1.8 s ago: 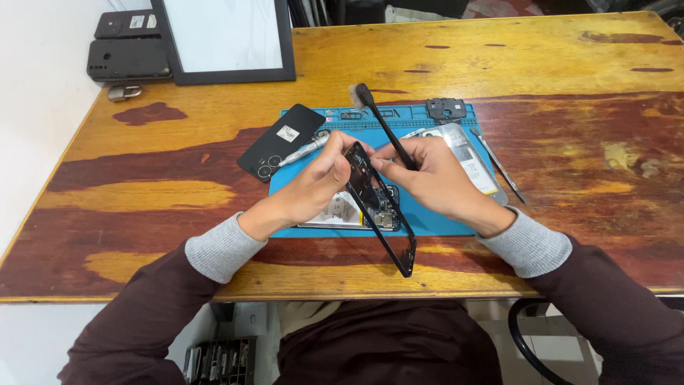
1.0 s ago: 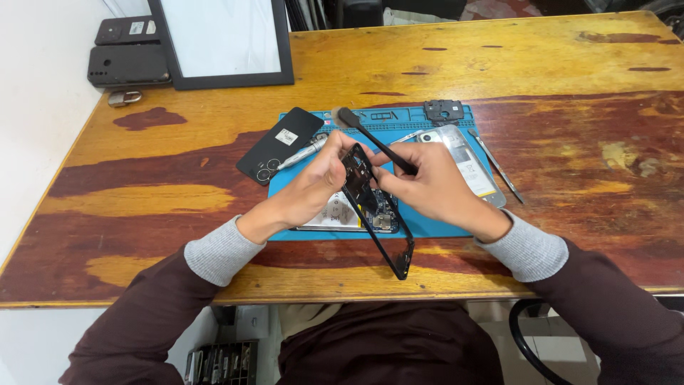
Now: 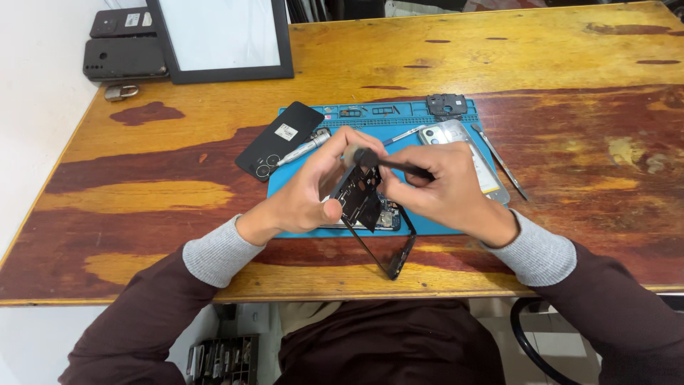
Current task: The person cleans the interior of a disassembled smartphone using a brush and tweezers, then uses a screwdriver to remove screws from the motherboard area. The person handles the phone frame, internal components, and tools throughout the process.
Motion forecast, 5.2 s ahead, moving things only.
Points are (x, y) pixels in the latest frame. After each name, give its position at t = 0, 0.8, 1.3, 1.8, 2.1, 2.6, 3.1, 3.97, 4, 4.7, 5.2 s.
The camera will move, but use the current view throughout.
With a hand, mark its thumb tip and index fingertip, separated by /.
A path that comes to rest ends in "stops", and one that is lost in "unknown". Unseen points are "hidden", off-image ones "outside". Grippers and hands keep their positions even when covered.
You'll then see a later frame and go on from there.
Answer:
black cleaning brush: (398, 166) (397, 168) (401, 160) (388, 171) (392, 165) (400, 157) (375, 186) (377, 183) (377, 183) (400, 159) (402, 147)
right hand: (382, 173)/(384, 164) (385, 176)/(382, 164) (386, 172)/(382, 166) (378, 181)/(381, 159) (382, 177)/(384, 162) (384, 176)/(382, 162) (375, 185)/(383, 161) (379, 185)/(381, 159) (379, 185)/(381, 159) (385, 169)/(381, 166) (386, 172)/(381, 166)

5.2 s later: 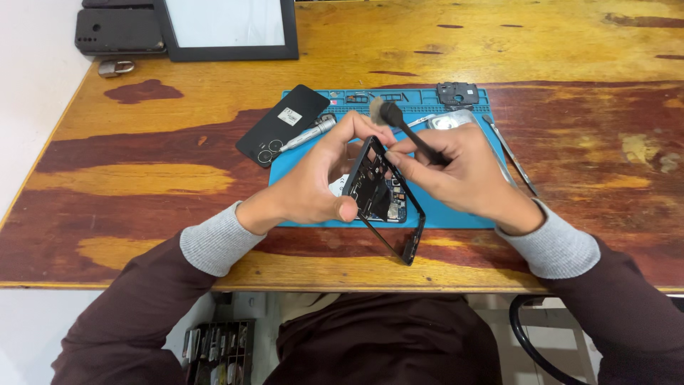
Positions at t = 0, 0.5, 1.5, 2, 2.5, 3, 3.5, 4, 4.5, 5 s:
black cleaning brush: (414, 137) (413, 143) (397, 161) (410, 130) (411, 149) (413, 142) (409, 156) (407, 166) (406, 165) (404, 175)
left hand: (344, 215)/(377, 145) (346, 214)/(376, 148) (348, 217)/(378, 144) (346, 220)/(376, 146) (350, 235)/(382, 148) (350, 247)/(382, 149) (352, 244)/(387, 151) (355, 244)/(379, 159) stops
right hand: (396, 162)/(390, 155) (397, 171)/(388, 149) (390, 167)/(391, 154) (392, 165)/(388, 160) (396, 166)/(394, 159) (400, 169)/(394, 163) (400, 169)/(401, 165) (399, 176)/(398, 159) stops

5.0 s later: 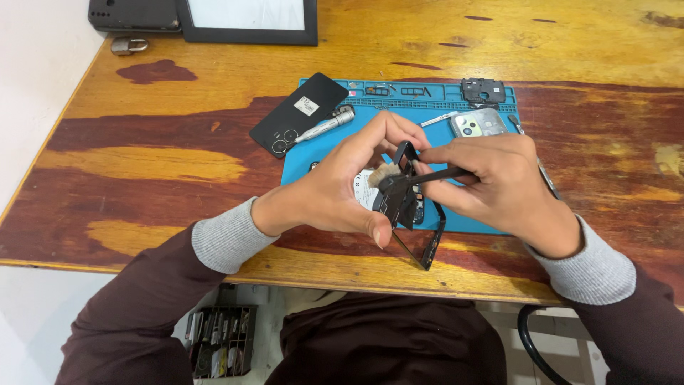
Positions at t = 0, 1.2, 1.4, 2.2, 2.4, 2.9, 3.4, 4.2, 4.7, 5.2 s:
black cleaning brush: (430, 176) (446, 137) (442, 152) (453, 133) (448, 134) (443, 125) (431, 149) (428, 150) (417, 167) (428, 145)
left hand: (380, 247)/(408, 158) (386, 234)/(406, 147) (387, 238)/(412, 147) (389, 241)/(407, 155) (389, 242)/(408, 157) (387, 222)/(408, 141) (386, 209)/(400, 144) (386, 221)/(403, 137) (386, 222)/(403, 150) (390, 221)/(405, 141)
right hand: (427, 177)/(425, 155) (433, 159)/(421, 146) (426, 171)/(423, 153) (429, 163)/(423, 153) (425, 162)/(420, 152) (413, 152)/(410, 150) (419, 170)/(417, 156) (414, 171)/(420, 161) (411, 175)/(419, 157) (413, 168)/(416, 162)

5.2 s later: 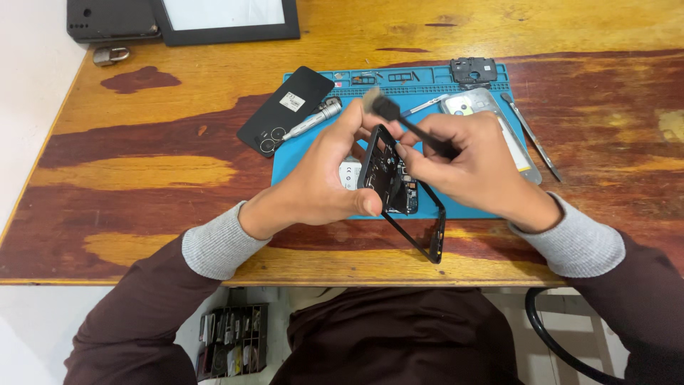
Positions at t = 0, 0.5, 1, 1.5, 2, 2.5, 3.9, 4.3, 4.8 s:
black phone midframe: (400, 194) (402, 195) (402, 196) (393, 185) (385, 213) (382, 221) (398, 214) (401, 211) (403, 211)
black cleaning brush: (416, 130) (427, 104) (421, 102) (411, 115) (378, 152) (374, 155) (380, 140) (385, 138) (384, 136)
left hand: (373, 213)/(390, 129) (375, 234)/(386, 143) (378, 236)/(388, 141) (377, 141)/(395, 124) (366, 157)/(364, 155) (363, 166)/(368, 154) (366, 166)/(376, 158) (365, 163)/(374, 154) (363, 158)/(370, 155)
right hand: (402, 155)/(405, 149) (407, 151)/(405, 152) (408, 155)/(407, 155) (407, 145)/(408, 141) (386, 174)/(380, 167) (383, 180)/(379, 177) (385, 172)/(386, 173) stops

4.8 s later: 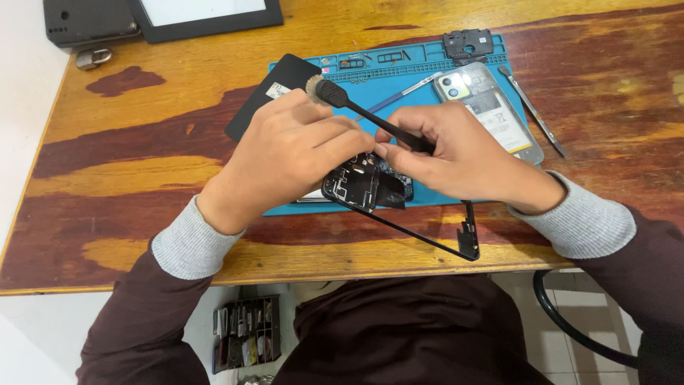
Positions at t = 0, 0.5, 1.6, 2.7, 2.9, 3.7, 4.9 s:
black phone midframe: (400, 199) (407, 192) (414, 188) (398, 211) (396, 215) (411, 232) (395, 210)
black cleaning brush: (376, 121) (381, 118) (390, 113) (387, 150) (387, 155) (373, 149) (373, 137)
left hand: (354, 146)/(360, 142) (355, 145)/(357, 140) (354, 140)/(356, 138) (358, 163)/(367, 158) (368, 162)/(360, 146) (358, 180)/(370, 169) (349, 165)/(349, 162)
right hand: (382, 155)/(384, 155) (382, 152)/(384, 159) (399, 148)/(393, 157) (403, 179)/(404, 186) (403, 181)/(405, 190) (393, 181)/(406, 193) (387, 167)/(392, 171)

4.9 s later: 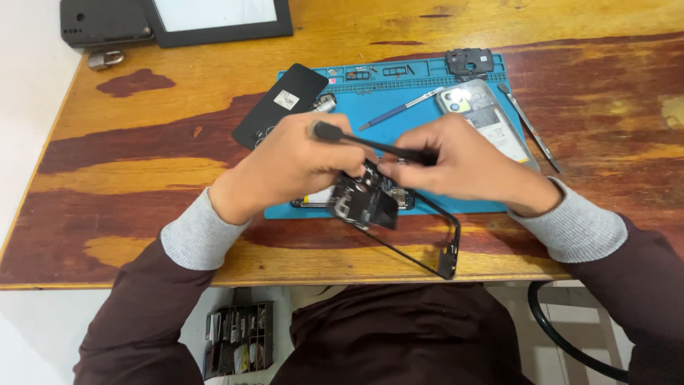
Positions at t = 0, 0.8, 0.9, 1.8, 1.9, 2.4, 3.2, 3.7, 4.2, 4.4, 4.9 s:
black phone midframe: (395, 216) (373, 151) (374, 154) (366, 132) (362, 124) (384, 96) (335, 127) (334, 128) (328, 108) (306, 98) (317, 106)
black cleaning brush: (376, 145) (416, 113) (423, 103) (425, 116) (453, 75) (415, 81) (407, 106) (397, 145) (394, 153) (392, 157) (371, 175)
left hand: (353, 171)/(353, 168) (324, 117)/(323, 118) (324, 119)/(324, 119) (307, 107)/(310, 108) (300, 95)/(303, 99) (332, 89)/(315, 35) (330, 74)/(358, 59) (313, 77)/(345, 52) (282, 62)/(337, 27) (239, 48)/(306, 10) (246, 53)/(331, 33)
right hand: (389, 174)/(393, 179) (424, 116)/(465, 136) (434, 108)/(456, 119) (433, 121)/(459, 130) (458, 83)/(483, 98) (423, 98)/(429, 124) (418, 113)/(422, 122) (399, 159)/(407, 168) (399, 161)/(417, 162) (396, 163)/(420, 170) (375, 183)/(396, 189)

